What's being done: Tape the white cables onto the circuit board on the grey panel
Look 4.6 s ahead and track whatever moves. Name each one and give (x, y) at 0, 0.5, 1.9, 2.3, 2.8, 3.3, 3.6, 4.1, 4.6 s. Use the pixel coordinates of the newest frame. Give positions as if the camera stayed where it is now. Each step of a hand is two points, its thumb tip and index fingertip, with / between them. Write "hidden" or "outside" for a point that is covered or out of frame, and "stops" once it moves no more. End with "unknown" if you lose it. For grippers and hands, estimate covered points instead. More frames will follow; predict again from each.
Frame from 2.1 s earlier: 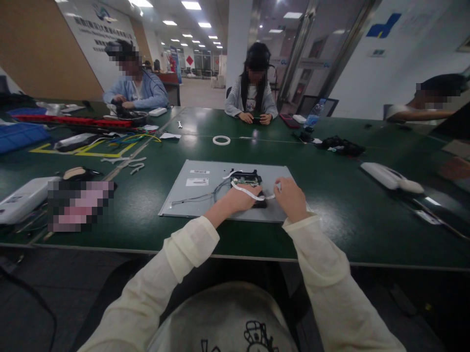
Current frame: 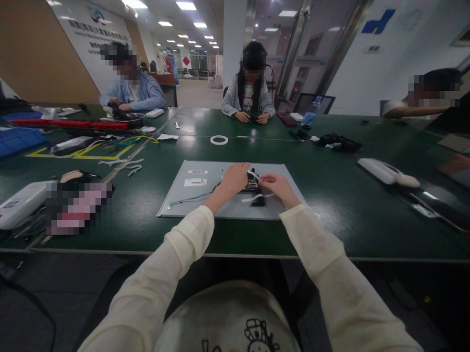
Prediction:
grey panel: (228, 194) (228, 194) (228, 194) (228, 194) (228, 194) (231, 190) (234, 186) (268, 180) (308, 182)
circuit board in black bracket with cables: (248, 185) (248, 185) (248, 185) (248, 185) (248, 185) (241, 179) (240, 177) (278, 171) (317, 175)
left hand: (244, 173)/(249, 167) (245, 177)/(252, 173) (245, 177)/(250, 173) (245, 177)/(250, 173) (245, 176)/(250, 173) (214, 164)/(220, 155) (202, 166)/(206, 158) (201, 168)/(203, 160) (207, 169)/(207, 164)
right hand: (259, 182)/(259, 180) (262, 183)/(261, 183) (264, 184)/(259, 184) (262, 188)/(258, 188) (267, 186)/(261, 187) (234, 220)/(226, 203) (235, 212)/(229, 199) (257, 184)/(258, 174) (286, 173)/(294, 168)

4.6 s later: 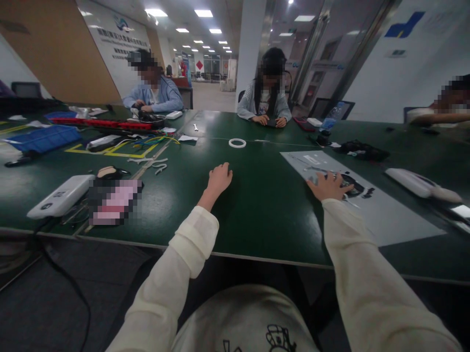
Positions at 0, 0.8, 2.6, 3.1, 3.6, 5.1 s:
grey panel: (345, 191) (359, 185) (376, 190) stops
circuit board in black bracket with cables: (347, 184) (370, 189) hidden hidden hidden (260, 192)
left hand: (231, 171)/(230, 166) (239, 181)/(238, 174) (239, 182)/(241, 175) (239, 182)/(242, 175) (239, 182)/(243, 175) (258, 201)/(256, 180)
right hand: (309, 179)/(317, 175) (331, 180)/(338, 177) unknown

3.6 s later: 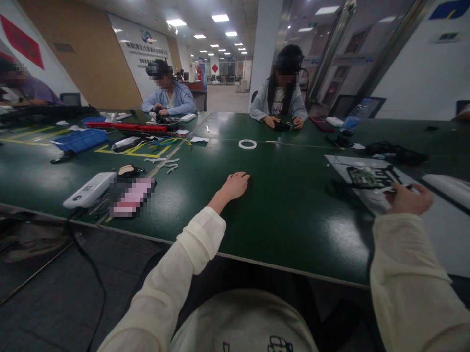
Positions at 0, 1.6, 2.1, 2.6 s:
left hand: (247, 183)/(251, 177) (266, 204)/(265, 182) (266, 204)/(265, 182) (262, 205)/(264, 186)

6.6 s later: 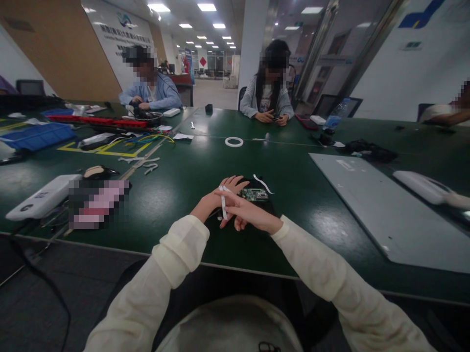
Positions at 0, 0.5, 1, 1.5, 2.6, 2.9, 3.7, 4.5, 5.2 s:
grey panel: (379, 199) (379, 199) (385, 203) (386, 205) (316, 199) (288, 198) (265, 196) (257, 196) (257, 203)
circuit board in black bracket with cables: (255, 195) (255, 195) (250, 190) (249, 193) (242, 168) (248, 164) (262, 191) (255, 191) (257, 197)
white tape strip: (262, 184) (262, 184) (256, 178) (257, 181) (256, 160) (263, 157) (273, 184) (269, 186) (270, 189)
white tape strip: (234, 195) (233, 193) (235, 193) (234, 196) (221, 177) (225, 175) (243, 200) (233, 199) (233, 201)
white tape strip: (223, 202) (223, 202) (219, 199) (219, 200) (201, 183) (205, 179) (226, 203) (215, 202) (217, 205)
left hand: (240, 202)/(250, 186) (245, 203)/(249, 183) (246, 200)/(243, 167) (245, 204)/(243, 170) (236, 186)/(235, 148) (241, 183)/(243, 146) (256, 209)/(252, 172) (243, 210)/(244, 170) (246, 210)/(246, 175)
right hand: (225, 207)/(218, 192) (228, 207)/(223, 186) (317, 176)/(326, 169) (314, 181)/(322, 176) (271, 205)/(261, 205) (263, 235)/(250, 232) (261, 254)/(249, 249) (251, 247)/(244, 249) (249, 255)/(240, 253)

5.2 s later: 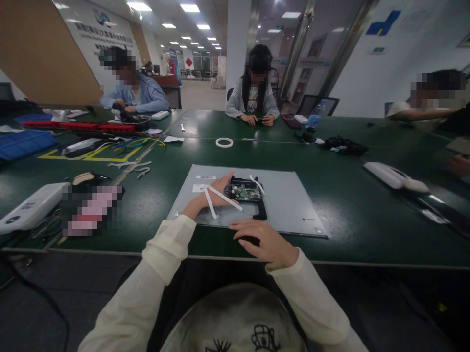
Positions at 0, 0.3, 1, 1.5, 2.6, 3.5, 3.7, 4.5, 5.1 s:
white tape strip: (225, 198) (226, 197) (245, 188) (245, 194) (245, 201) (259, 200) stops
white tape strip: (210, 202) (210, 202) (231, 197) (231, 201) (217, 189) (224, 209) (226, 212) stops
left hand: (238, 205)/(236, 173) (238, 206)/(237, 173) (260, 195)/(258, 176) (258, 201)/(255, 176) (246, 176)/(248, 168) (255, 200)/(261, 200) (254, 204)/(260, 205) (254, 199)/(260, 202) (253, 203)/(257, 207)
right hand: (241, 243)/(233, 242) (241, 242)/(232, 239) (268, 196)/(262, 193) (271, 190)/(267, 190) (277, 189)/(272, 188) (270, 197)/(271, 201) (270, 200)/(273, 201) stops

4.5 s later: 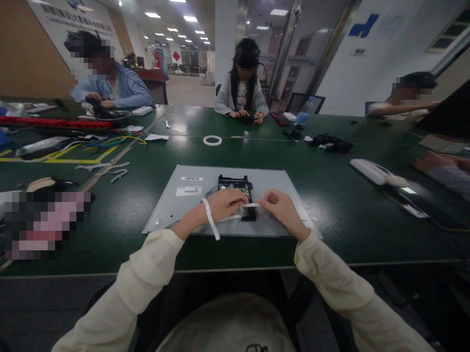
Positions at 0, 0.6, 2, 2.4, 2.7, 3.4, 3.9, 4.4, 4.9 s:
white tape strip: hidden hidden hidden (230, 203) (233, 194) (227, 173) (246, 181) (247, 183) (247, 185)
white tape strip: (211, 218) (212, 221) (195, 225) (193, 208) (186, 198) (189, 188) (216, 192) (220, 197) (221, 197)
left hand: (242, 204)/(248, 206) (241, 207)/(246, 211) (221, 214)/(223, 216) (227, 206)/(227, 206) (226, 196)/(223, 200) (211, 165)/(212, 181) (234, 177)/(241, 173) (237, 181)/(241, 174) (239, 183)/(241, 179)
right hand: (258, 201)/(266, 204) (259, 203)/(264, 206) (258, 206)/(253, 202) (235, 203)/(233, 206) (242, 196)/(242, 203) (242, 173)/(242, 181) (253, 186)/(251, 192) (253, 186)/(250, 192) (255, 190)/(252, 198)

